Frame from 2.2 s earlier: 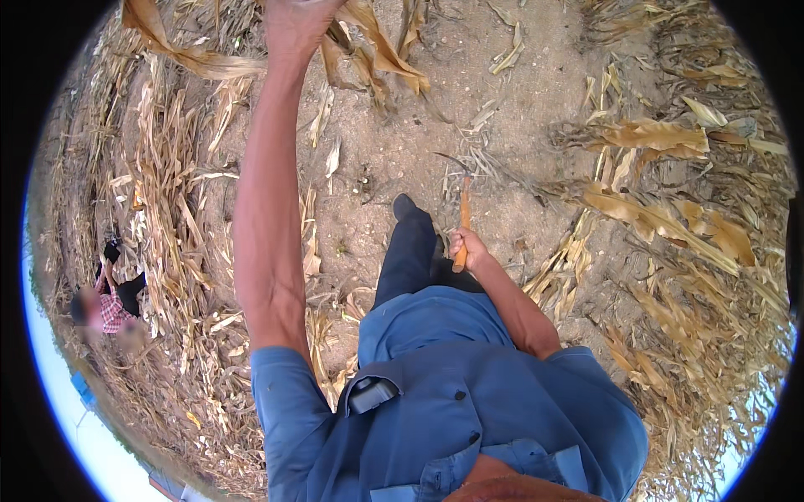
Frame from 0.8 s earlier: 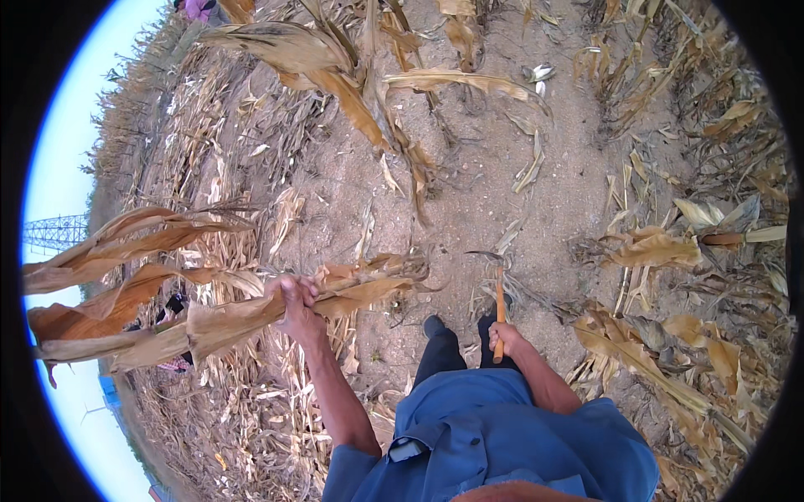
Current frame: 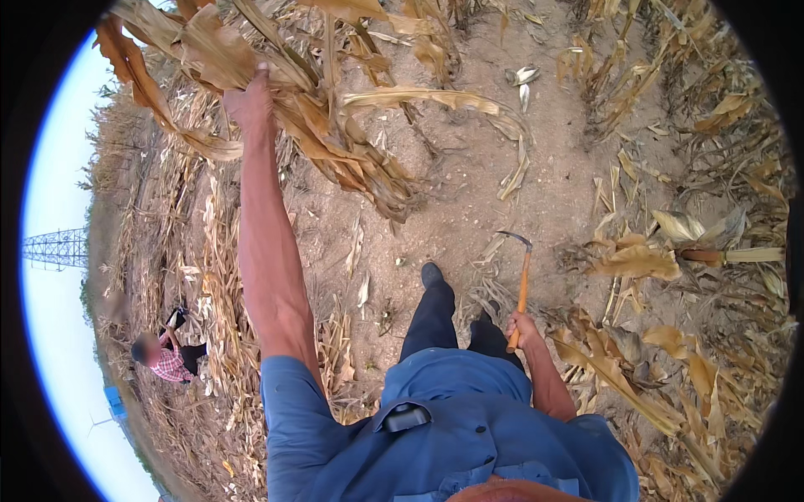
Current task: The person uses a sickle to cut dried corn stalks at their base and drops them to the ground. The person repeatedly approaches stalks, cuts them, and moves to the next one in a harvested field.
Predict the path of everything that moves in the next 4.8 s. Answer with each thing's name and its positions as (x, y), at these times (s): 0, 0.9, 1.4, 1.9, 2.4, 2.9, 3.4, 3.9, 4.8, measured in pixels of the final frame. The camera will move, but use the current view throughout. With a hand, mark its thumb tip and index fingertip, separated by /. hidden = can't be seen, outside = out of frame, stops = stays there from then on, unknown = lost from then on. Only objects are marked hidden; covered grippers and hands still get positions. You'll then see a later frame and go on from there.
sickle with wooden handle: (523, 286) (503, 165) (399, 118) (260, 341) (306, 366) (300, 364) (299, 349) (301, 347) (306, 310)
bundle of dried corn stalks: (232, 69) (208, 222) (222, 330) (213, 383) (256, 411) (256, 411) (257, 391) (253, 385) (239, 342)
corn ear in husk: (253, 101) (253, 101) (253, 101) (253, 101) (253, 101) (247, 97) (335, 98) (304, 130) (525, 135)
left hand: (265, 61)/(244, 63) (276, 197)/(265, 188) (295, 305)/(288, 294) (284, 355)/(272, 330) (319, 354)/(307, 354) (320, 350)/(308, 349) (315, 340)/(304, 338) (299, 344)/(289, 343) (316, 305)/(303, 302)
right hand: (511, 314)/(513, 317) (469, 262)/(473, 259) (423, 257)/(425, 249) (376, 364)/(371, 351) (260, 155)/(240, 172) (257, 71)/(248, 79) (349, 126)/(361, 109) (291, 106)/(287, 114) (535, 161)/(542, 164)

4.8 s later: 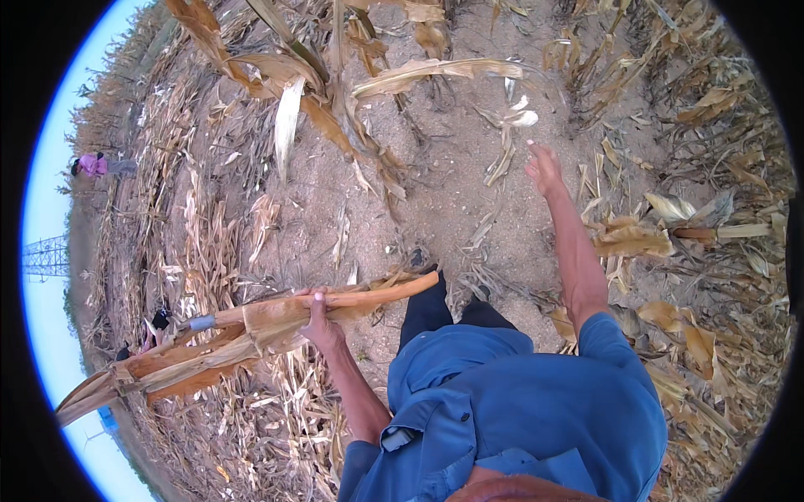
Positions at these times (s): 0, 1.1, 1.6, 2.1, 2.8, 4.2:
sickle with wooden handle: (308, 301) (505, 196) (442, 214) (420, 217) (503, 269) (516, 260)
bundle of dried corn stalks: (239, 341) (283, 120) (336, 102) (307, 127) (207, 208) (270, 275)
dried corn stalk with long leaves: (320, 82) (314, 88) (347, 108) (311, 131) (221, 190) (279, 238)
corn ear in husk: (521, 119) (515, 102) stops
left hand: (319, 295)/(304, 293) (353, 143)/(329, 134) (369, 93)/(350, 82) (345, 124)/(323, 115) (260, 199)/(236, 194) (289, 338)/(287, 341)
right hand: (530, 144)/(535, 148) (487, 263)/(490, 265) (430, 247)/(435, 249) (418, 243)/(422, 244) (494, 294)/(497, 295) (510, 290)/(513, 293)

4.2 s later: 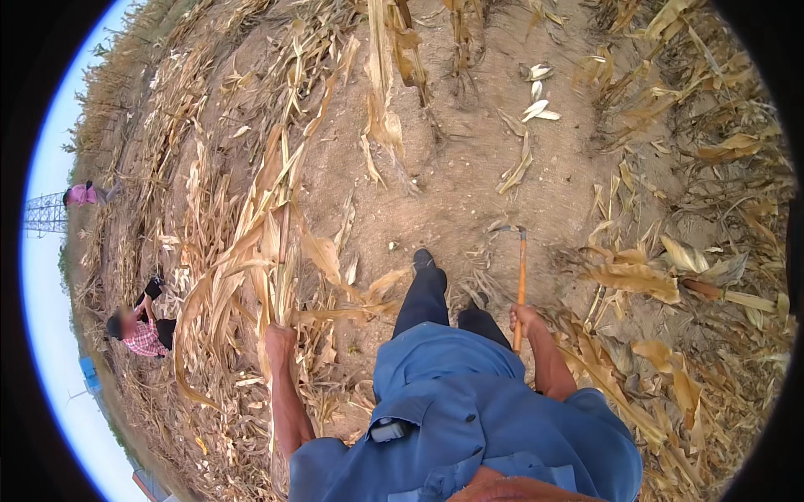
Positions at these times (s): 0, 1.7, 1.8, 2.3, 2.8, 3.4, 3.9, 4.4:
sickle with wooden handle: (521, 279) (513, 372) (515, 375) (514, 409) (557, 455) (542, 490) (548, 408) (524, 387)
corn ear in husk: hidden (611, 348) (611, 348) (608, 342) (594, 340) (595, 353) (593, 360) (566, 346)
left hand: (284, 330)/(281, 332) (507, 301)/(511, 282) (524, 309)/(528, 291) (603, 359)/(626, 344) (590, 358)/(600, 340) (590, 375)/(588, 348) (591, 379)/(584, 359) (573, 356)/(559, 340)
right hand: (511, 307)/(514, 311) (506, 369)/(504, 371) (506, 371)/(505, 373) (494, 410)/(490, 414) (490, 436)/(487, 439) (484, 441)/(479, 443) (481, 419)/(478, 421) (461, 411)/(461, 412)

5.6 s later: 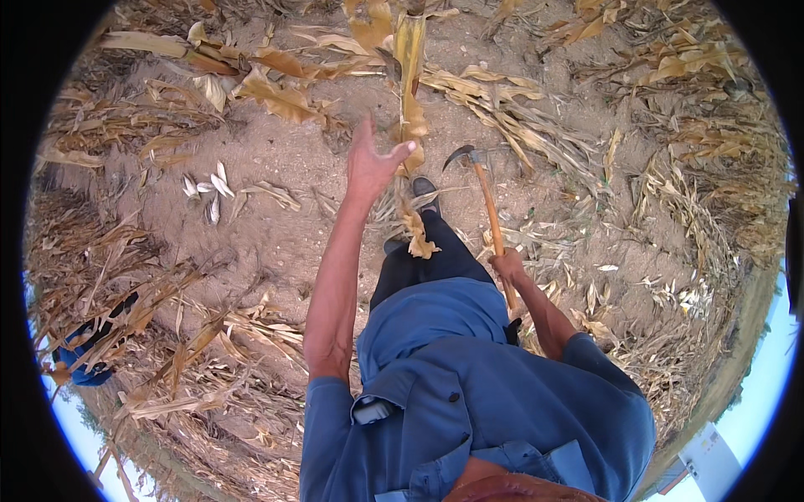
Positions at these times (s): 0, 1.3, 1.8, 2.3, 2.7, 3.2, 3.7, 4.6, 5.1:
sickle with wooden handle: (490, 213) (431, 175) (419, 202) (346, 235) (320, 295) (366, 247) (466, 206) (404, 217) (435, 225)
yellowish dried corn stalk: (410, 69) (283, 281) (241, 343) (248, 370) (226, 349) (240, 365) (233, 401) (310, 480) (296, 410)
left hand: (409, 144)/(368, 115) (328, 207)/(323, 210) (256, 282)/(257, 282) (285, 287)/(285, 285) (271, 294)/(269, 285) (257, 307)/(260, 299) (230, 374)/(235, 368) (319, 466)/(336, 469) (325, 414)/(330, 421)
right hand: (491, 258)/(495, 260) (426, 193)/(430, 195) (420, 222)/(424, 226) (376, 272)/(381, 262) (368, 312)/(358, 289) (381, 267)/(382, 260) (458, 215)/(460, 219) (424, 233)/(426, 234) (439, 235)/(440, 236)

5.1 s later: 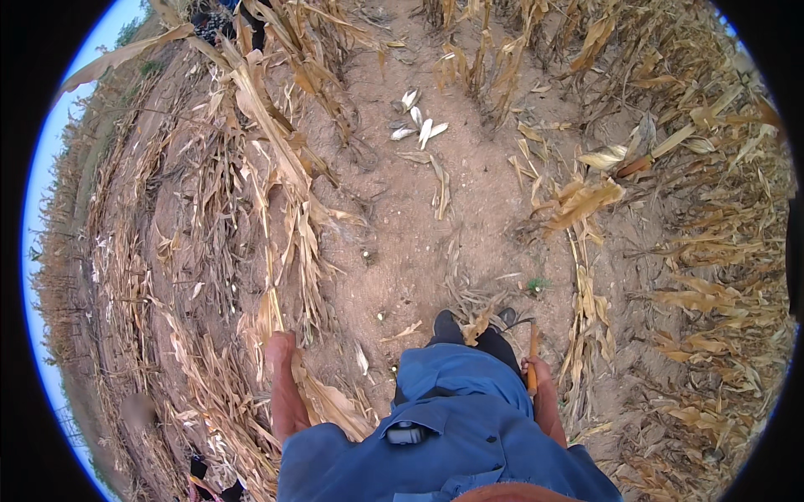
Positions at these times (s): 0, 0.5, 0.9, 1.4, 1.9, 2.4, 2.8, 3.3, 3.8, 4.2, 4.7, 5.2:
sickle with wooden handle: (534, 349) (554, 337) (651, 322) (658, 300) (605, 287) (610, 221) (640, 229) (590, 234) (561, 297) (581, 277) (544, 259) (550, 265)
yellowish dried corn stalk: (271, 295) (313, 231) hidden hidden hidden hidden hidden hidden hidden hidden hidden hidden
corn ear in husk: (604, 158) (604, 158) (604, 158) (604, 158) (611, 157) (600, 164) (604, 166) (473, 276) (483, 144) (445, 130) stops
dried corn stalk with reddish stem: (637, 166) (637, 166) (637, 166) (637, 166) (637, 166) (637, 166) (637, 166) (637, 166) (637, 166) (637, 166) (609, 130) (582, 152)
left hand: (290, 331)/(280, 338) (331, 259)/(315, 248) (432, 321)/(427, 311) (539, 224)/(533, 209) (601, 181)/(603, 165) (595, 185)/(588, 174) (598, 187)/(589, 181) (474, 287)/(465, 293) (501, 173)/(489, 165) (618, 195)/(607, 168) (601, 154)/(595, 148) (571, 173)/(569, 175)
right hand: (528, 356)/(527, 357) (540, 353)/(539, 354) (596, 350)/(613, 346) (586, 340)/(590, 339) (587, 352)/(590, 350) (590, 313)/(597, 309) (593, 302)/(598, 301) (566, 324)/(569, 321) (547, 345)/(549, 347) (561, 299)/(560, 301) (532, 268)/(533, 273) (539, 276)/(542, 279)

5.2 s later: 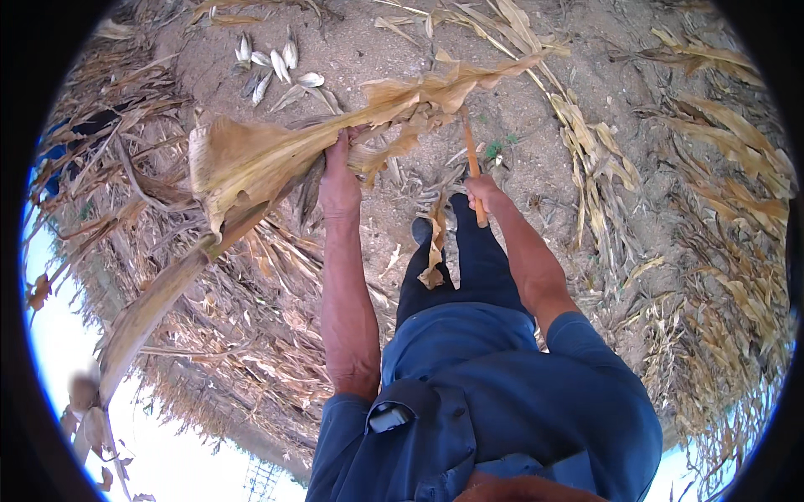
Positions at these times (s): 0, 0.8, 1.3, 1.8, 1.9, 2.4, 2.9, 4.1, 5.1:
sickle with wooden handle: (474, 161) (482, 209) (417, 211) (454, 223) (453, 222) (442, 185) (417, 88) (309, 93) (261, 170)
dried corn stalk with reddish stem: (239, 223) (267, 457) (286, 369) (219, 347) (207, 334) hidden hidden hidden hidden
dried corn stalk with green leaf: (158, 278) (158, 278) (158, 278) (158, 278) (158, 278) (158, 278) (152, 302) (176, 283) (173, 283)
left hand: (336, 129)/(341, 127) (275, 422)/(276, 420) (318, 373)/(325, 374) (237, 343)/(243, 353) (224, 331)/(223, 339) (164, 302)/(146, 294) (117, 333)/(107, 331) (250, 216)/(265, 225) (180, 259)/(184, 264)
right hand: (465, 186)/(469, 188) (473, 219)/(479, 223) (429, 244)/(430, 246) (447, 230)/(451, 236) (447, 224)/(453, 231) (435, 174)/(441, 179) (412, 98)/(418, 98) (328, 121)/(330, 119) (278, 188)/(278, 186)

